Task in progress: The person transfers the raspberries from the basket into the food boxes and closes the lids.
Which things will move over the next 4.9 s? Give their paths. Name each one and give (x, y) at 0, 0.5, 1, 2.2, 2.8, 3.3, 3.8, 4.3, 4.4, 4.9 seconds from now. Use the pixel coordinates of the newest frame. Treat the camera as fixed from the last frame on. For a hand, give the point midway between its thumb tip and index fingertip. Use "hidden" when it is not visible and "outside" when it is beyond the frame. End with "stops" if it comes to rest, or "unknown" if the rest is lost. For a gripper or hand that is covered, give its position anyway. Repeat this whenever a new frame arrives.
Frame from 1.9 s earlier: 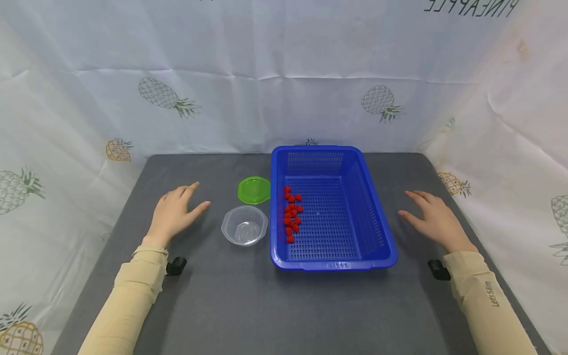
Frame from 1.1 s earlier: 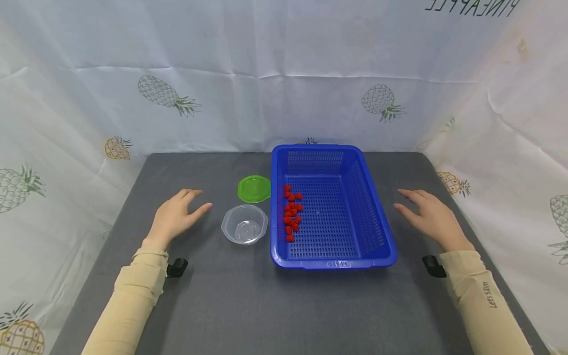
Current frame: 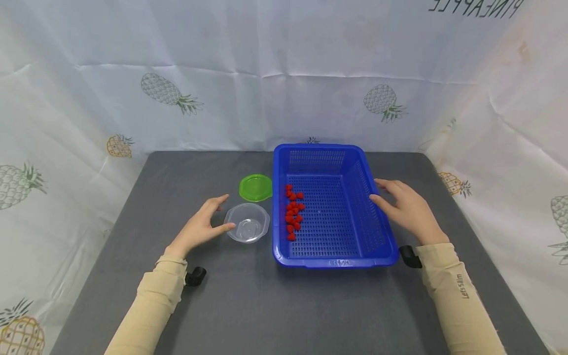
left hand: (229, 212) (239, 223) stops
right hand: (376, 191) (376, 190) (363, 185) (334, 187) (321, 193) (312, 199) (305, 207) (296, 211) stops

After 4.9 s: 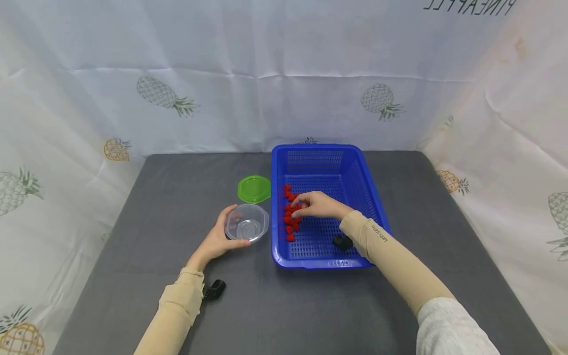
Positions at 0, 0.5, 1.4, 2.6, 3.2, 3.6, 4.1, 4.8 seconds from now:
red raspberry: hidden hidden (288, 219) (288, 211) (290, 202) (285, 197) (269, 196) (231, 187)
right hand: (291, 213) (289, 218) (288, 223) (289, 213) (292, 204) (288, 199) (270, 197) (232, 189)

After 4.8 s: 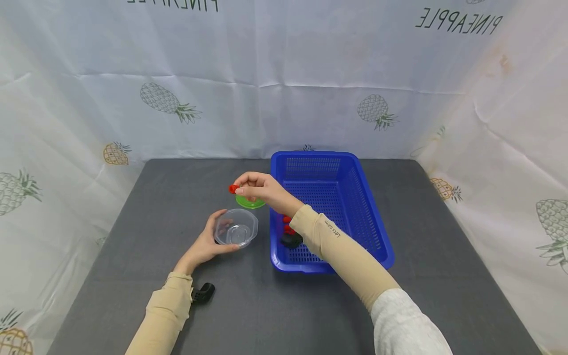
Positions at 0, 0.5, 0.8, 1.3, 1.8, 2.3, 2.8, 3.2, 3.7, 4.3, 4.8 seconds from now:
clear plastic food box: (236, 229) (236, 227) (235, 227) (227, 230) (227, 231) (226, 231) (226, 231) (227, 231) (227, 229) stops
red raspberry: (233, 189) (221, 193) (216, 201) (203, 214) (212, 217) (215, 224) (225, 229) stops
left hand: (229, 230) (228, 229) (227, 227) (219, 228) stops
right hand: (234, 192) (220, 195) (215, 204) (202, 217) (212, 221) (213, 226) (214, 227) (211, 222) (205, 212) (222, 193) (269, 185)

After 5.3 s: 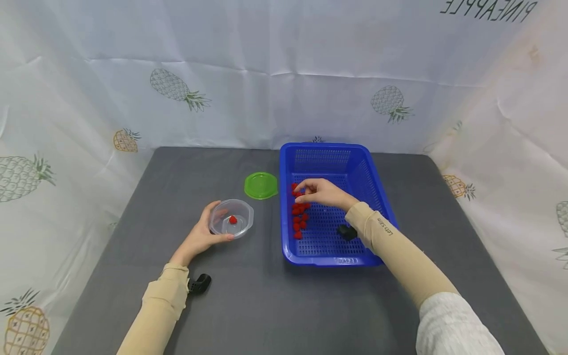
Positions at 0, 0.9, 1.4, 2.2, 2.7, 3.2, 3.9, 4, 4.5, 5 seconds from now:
red raspberry: hidden (307, 205) (307, 204) (305, 193) (306, 183) (297, 179) (267, 178) (263, 178) (242, 182) (224, 190)
right hand: (296, 198) (307, 207) (308, 206) (306, 196) (307, 186) (298, 181) (268, 179) (264, 180) (241, 185) (223, 191)

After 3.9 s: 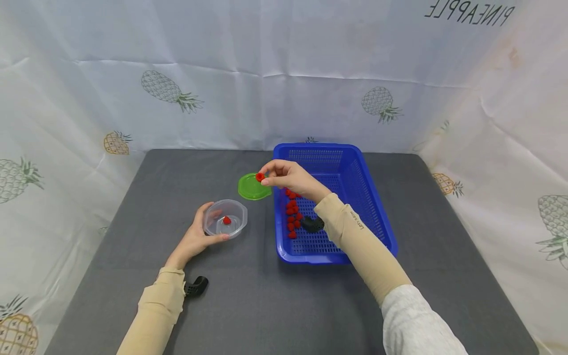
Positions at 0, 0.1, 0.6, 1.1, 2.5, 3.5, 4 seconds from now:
red raspberry: (260, 177) (256, 178) (235, 182) (218, 190) (213, 209) (224, 232) (224, 232)
right hand: (261, 179) (257, 179) (234, 185) (217, 192) (212, 213) stops

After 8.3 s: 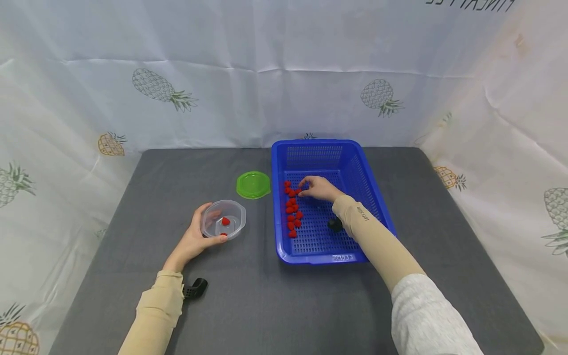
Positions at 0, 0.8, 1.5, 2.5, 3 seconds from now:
red raspberry: (298, 191) (300, 190) (299, 186) (295, 175) (293, 173)
right hand: (299, 192) (299, 194) (300, 188) (295, 177) (293, 176)

